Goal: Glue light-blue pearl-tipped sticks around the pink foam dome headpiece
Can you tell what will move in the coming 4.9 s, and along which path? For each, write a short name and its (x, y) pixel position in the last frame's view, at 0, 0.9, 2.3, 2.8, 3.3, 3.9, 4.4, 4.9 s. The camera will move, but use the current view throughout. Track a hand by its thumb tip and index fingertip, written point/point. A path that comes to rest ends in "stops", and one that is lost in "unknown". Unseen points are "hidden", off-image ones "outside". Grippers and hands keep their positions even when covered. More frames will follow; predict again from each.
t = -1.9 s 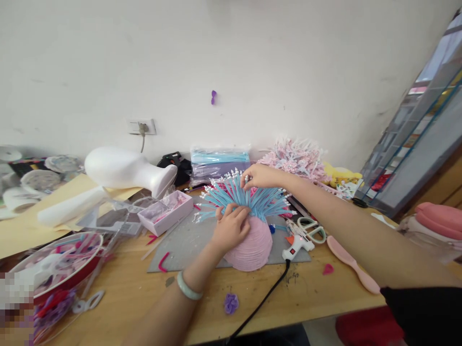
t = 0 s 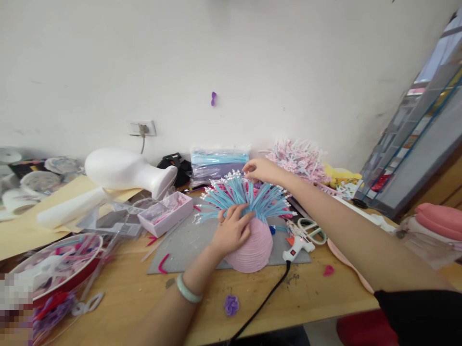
right hand: (246, 177)/(241, 172) (259, 174)/(251, 169) (256, 214)/(251, 214) stops

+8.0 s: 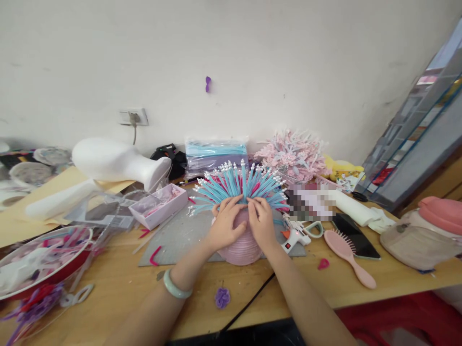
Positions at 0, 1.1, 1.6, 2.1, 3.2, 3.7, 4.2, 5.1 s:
right hand: (251, 204)/(244, 199) (249, 205)/(244, 199) (251, 205)/(244, 198) (252, 204)/(245, 200) (249, 212)/(242, 203) (256, 208)/(245, 202) (253, 208)/(246, 201) (239, 197)/(235, 193)

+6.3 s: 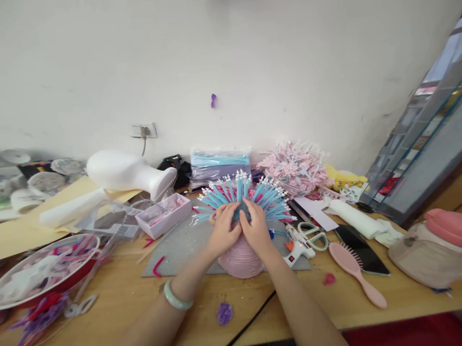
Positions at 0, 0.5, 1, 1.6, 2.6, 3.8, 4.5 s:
right hand: (242, 211)/(241, 199) (246, 212)/(241, 197) (241, 212)/(239, 201) (240, 211)/(240, 200) (244, 211)/(240, 204) (232, 216)/(230, 210) (231, 212)/(228, 209)

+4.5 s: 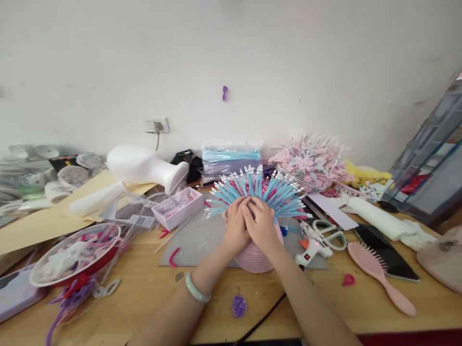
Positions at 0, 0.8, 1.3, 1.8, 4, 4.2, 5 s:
left hand: (251, 217)/(250, 199) (249, 215)/(249, 197) (249, 216)/(250, 200) (248, 215)/(248, 198) (249, 217)/(254, 209) (249, 217)/(255, 210) (253, 220)/(259, 209)

